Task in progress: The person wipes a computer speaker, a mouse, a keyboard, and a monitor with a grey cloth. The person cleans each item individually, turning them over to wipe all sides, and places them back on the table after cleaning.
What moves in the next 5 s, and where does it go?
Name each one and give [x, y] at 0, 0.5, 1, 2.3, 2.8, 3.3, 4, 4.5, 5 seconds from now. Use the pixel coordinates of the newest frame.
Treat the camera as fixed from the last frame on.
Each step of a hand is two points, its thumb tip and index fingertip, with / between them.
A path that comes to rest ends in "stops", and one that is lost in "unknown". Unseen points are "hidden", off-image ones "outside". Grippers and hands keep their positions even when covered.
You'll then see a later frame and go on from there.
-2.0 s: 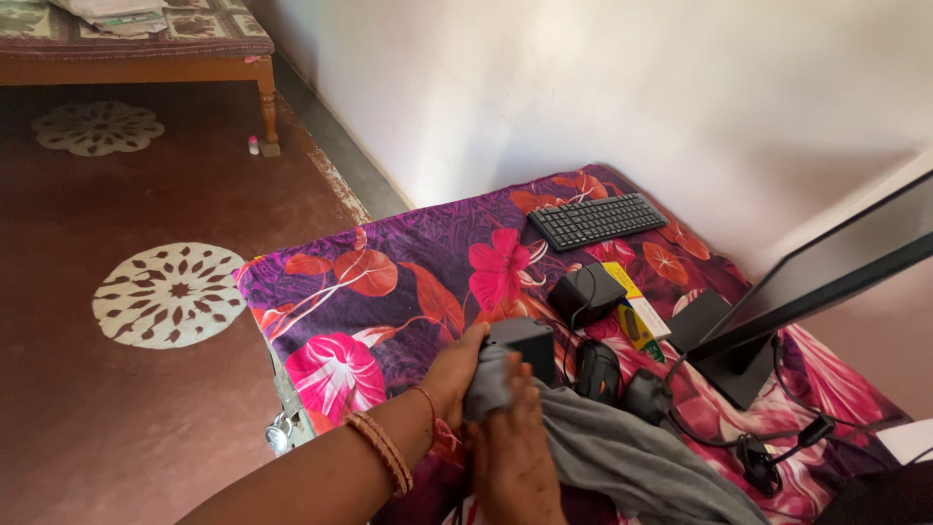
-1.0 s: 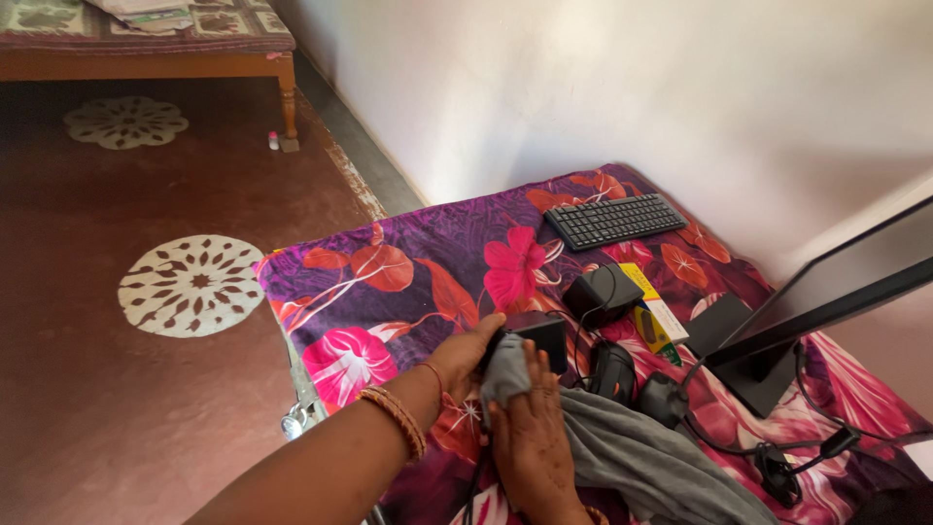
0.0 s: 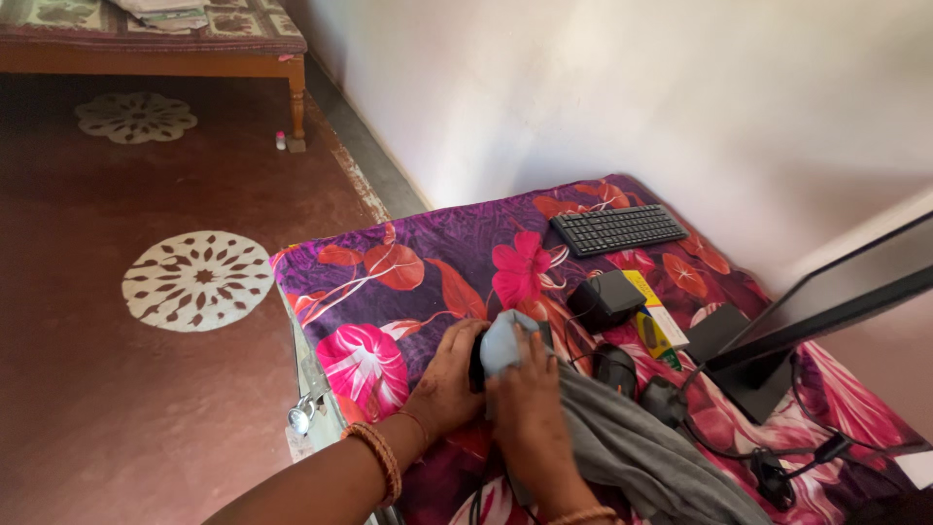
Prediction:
grey cloth: [620, 437] [624, 438] [625, 451] [627, 440] [624, 439] [618, 441] [560, 417] [547, 418] [541, 418]
right hand: [493, 383]/[502, 375] [507, 353]/[520, 346] [513, 400]/[523, 393] [507, 355]/[520, 340] [507, 409]/[513, 405] [495, 373]/[504, 362] [577, 376]/[585, 364] [546, 354]/[535, 350] [544, 366]/[558, 347]

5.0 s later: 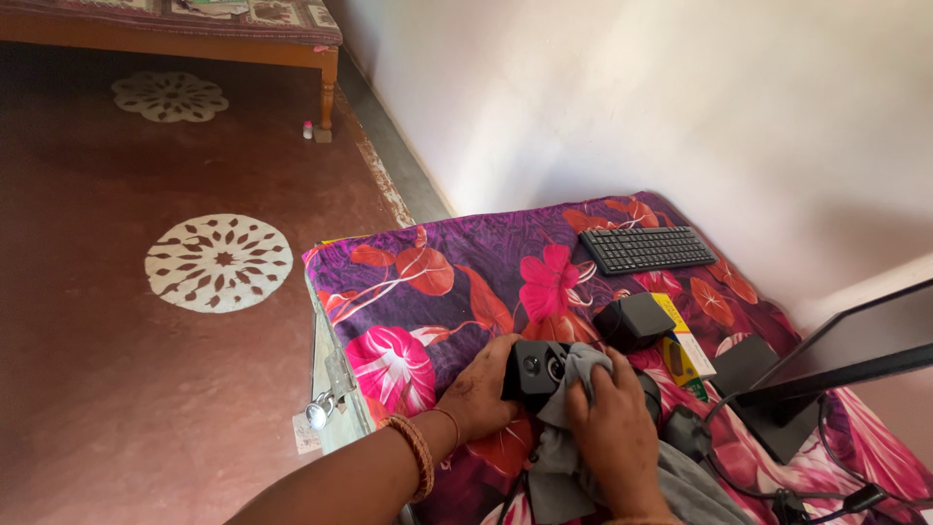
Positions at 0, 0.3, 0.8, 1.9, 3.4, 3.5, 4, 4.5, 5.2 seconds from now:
small black cube speaker: [536, 370] [531, 369] [534, 372] hidden [519, 341] [518, 341] [540, 354] [588, 346] [697, 301]
grey cloth: [569, 437] [649, 469] [654, 473] [642, 458] [677, 496] [678, 495] [686, 512] outside outside
left hand: [517, 403]/[522, 340] [518, 403]/[517, 334] [523, 403]/[522, 339] [529, 436]/[524, 328] [531, 336]/[515, 327] [530, 332]/[513, 325] [534, 331]/[518, 328] [581, 329]/[565, 320] [698, 317]/[680, 275]
right hand: [576, 384]/[590, 366] [552, 398]/[564, 386] [546, 402]/[563, 381] [509, 393]/[525, 386] [539, 362]/[557, 336] [538, 362]/[552, 343] [575, 413]/[571, 405] outside/[827, 505] outside

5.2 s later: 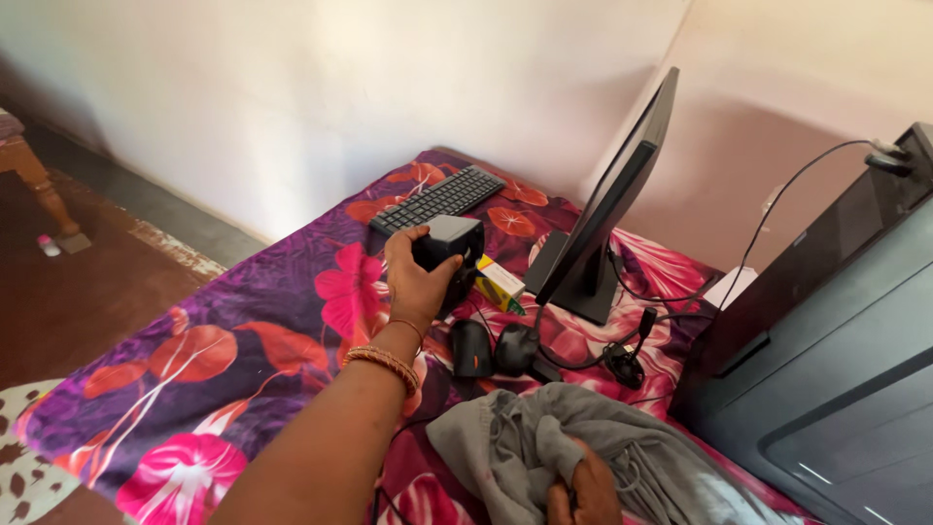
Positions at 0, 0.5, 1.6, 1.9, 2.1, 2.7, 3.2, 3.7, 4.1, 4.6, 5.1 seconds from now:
grey cloth: [561, 452] [562, 442] [563, 448] [559, 452] [561, 451] [545, 448] [525, 428] [572, 452] [556, 436] [560, 453] [558, 433]
black mouse with orange stripe: [471, 349] [471, 349] [468, 329] [448, 364] [468, 353] [434, 361] [444, 377] [446, 380] [448, 382] [447, 386] [446, 390]
left hand: [456, 259]/[423, 230] [447, 273]/[419, 235] [480, 347]/[454, 313] [426, 355]/[447, 336] [432, 351]/[469, 369] [404, 352]/[434, 336] [437, 370]/[434, 349] [419, 359]/[477, 366] [383, 357]/[462, 360] [392, 341]/[470, 343] [393, 359]/[464, 362]
right hand: [566, 475]/[557, 433] [567, 470]/[558, 429] [567, 480]/[557, 437] [541, 454]/[548, 416] [440, 461]/[461, 409] [433, 457]/[462, 401] [543, 401]/[545, 364] [456, 376]/[469, 350] [480, 404]/[499, 390] [449, 423]/[447, 390] [485, 395]/[482, 388]

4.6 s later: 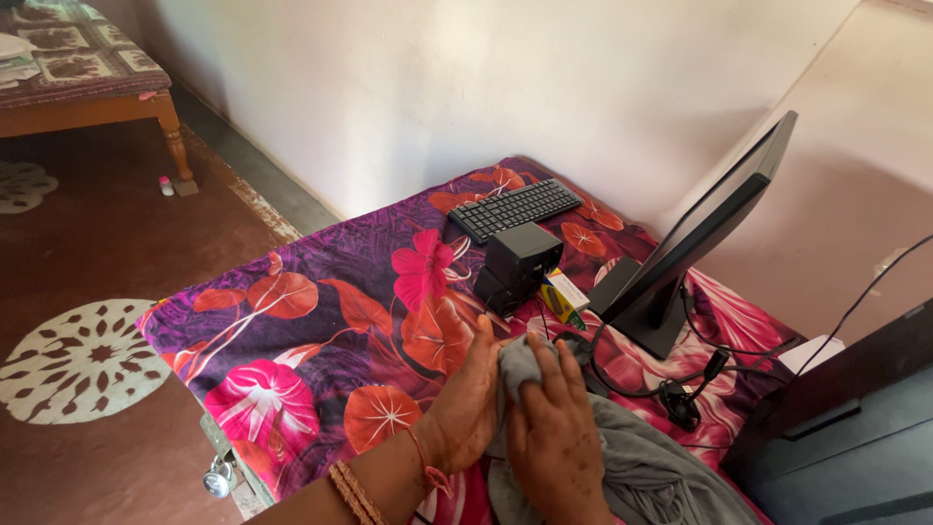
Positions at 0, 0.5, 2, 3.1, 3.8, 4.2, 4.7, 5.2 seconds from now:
grey cloth: [620, 452] [612, 441] [647, 457] [661, 468] [659, 464] [604, 451] [656, 457] [657, 459]
black mouse with orange stripe: [513, 373] [511, 376] [508, 347] stops
plain black mouse: [576, 350] [576, 350] [580, 336] [584, 411] [584, 398] [584, 390] [575, 359] [574, 355]
left hand: [478, 318]/[545, 335] [474, 335]/[535, 353] [579, 356]/[561, 320] [576, 375]/[608, 392] [569, 368]/[604, 388] [563, 357]/[595, 377] [537, 331]/[588, 351] [556, 349]/[598, 381]
right hand: [517, 402]/[519, 373] [547, 389]/[543, 384] [610, 416]/[610, 404] [621, 403]/[623, 376] [591, 397]/[612, 360] [654, 405]/[644, 388] [559, 410]/[576, 403] [578, 377]/[592, 371]

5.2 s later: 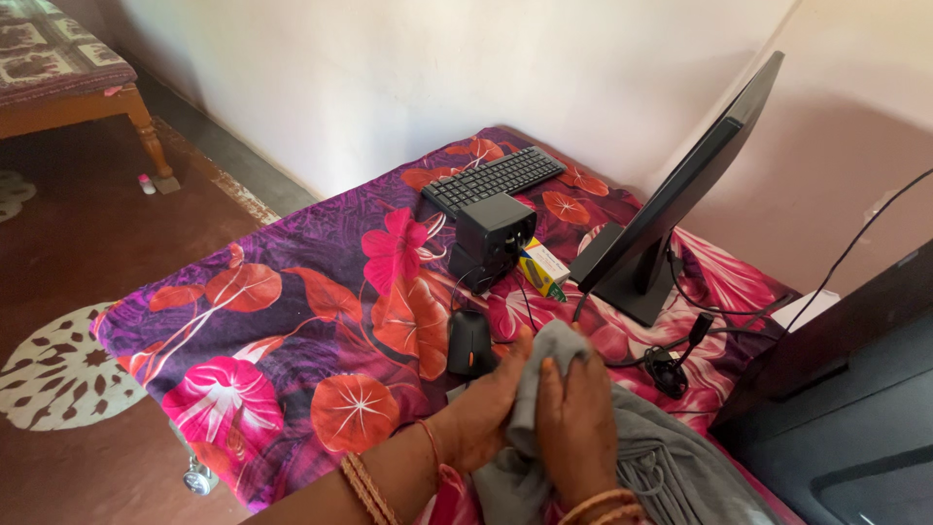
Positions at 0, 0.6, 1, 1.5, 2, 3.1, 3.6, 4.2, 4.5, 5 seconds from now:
grey cloth: [634, 445] [615, 441] [636, 446] [609, 438] [619, 443] [627, 445] [627, 451] [606, 454] [602, 458] [640, 430]
plain black mouse: [537, 341] [536, 336] [529, 334] [521, 331] [529, 322] hidden [478, 358] [464, 350] [470, 337] [470, 337]
left hand: [521, 335]/[571, 365] [486, 293]/[552, 320] [522, 329]/[569, 354] [485, 295]/[541, 304] [498, 304]/[550, 326] [494, 315]/[539, 338] [505, 366]/[492, 328] [459, 353]/[430, 312] [542, 399]/[537, 335] [538, 437]/[535, 349]
right hand: [548, 363]/[566, 354] [520, 425]/[520, 385] [543, 370]/[554, 353] [526, 398]/[560, 357] [518, 386]/[532, 362] [521, 359]/[527, 346] [557, 377]/[575, 365] [583, 409]/[617, 384] [575, 437]/[622, 410] [686, 422]/[723, 385]

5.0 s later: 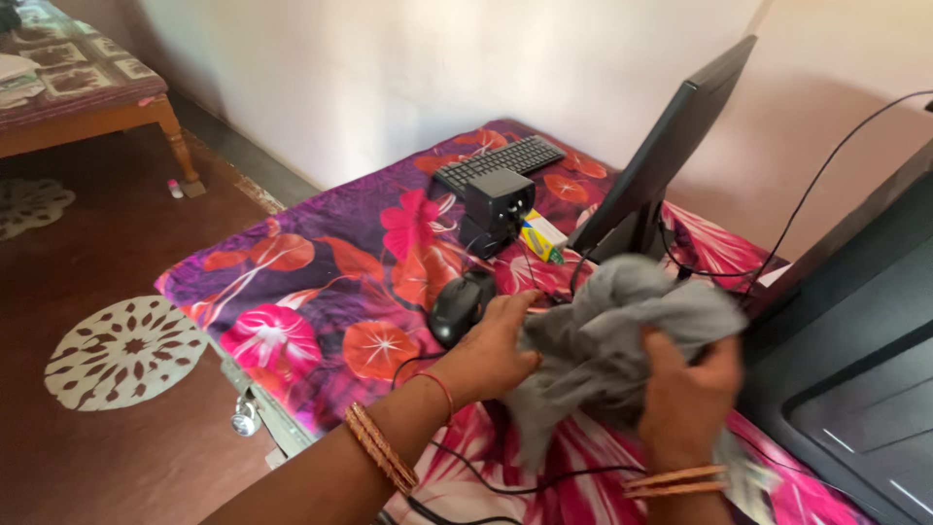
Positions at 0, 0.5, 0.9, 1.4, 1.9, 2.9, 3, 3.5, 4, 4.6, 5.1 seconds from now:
grey cloth: [620, 343] [481, 188] [75, 260] outside outside [378, 66] [393, 64] [462, 98] [516, 101] [562, 165] [568, 183]
left hand: [538, 359]/[535, 290] [433, 341]/[452, 275] outside outside outside [325, 63]/[330, 61] [348, 45]/[357, 45] [460, 51]/[474, 50] [529, 94]/[542, 91] [609, 156]/[626, 148] [617, 170]/[635, 166]
right hand: [655, 332]/[684, 303] [505, 177]/[523, 122] [207, 174]/[221, 128] [91, 96]/[102, 63] outside/[4, 33] [396, 71]/[396, 65] [415, 81]/[417, 75] [468, 133]/[478, 141] [510, 122]/[541, 103] [576, 165]/[602, 169] [596, 191]/[612, 197]

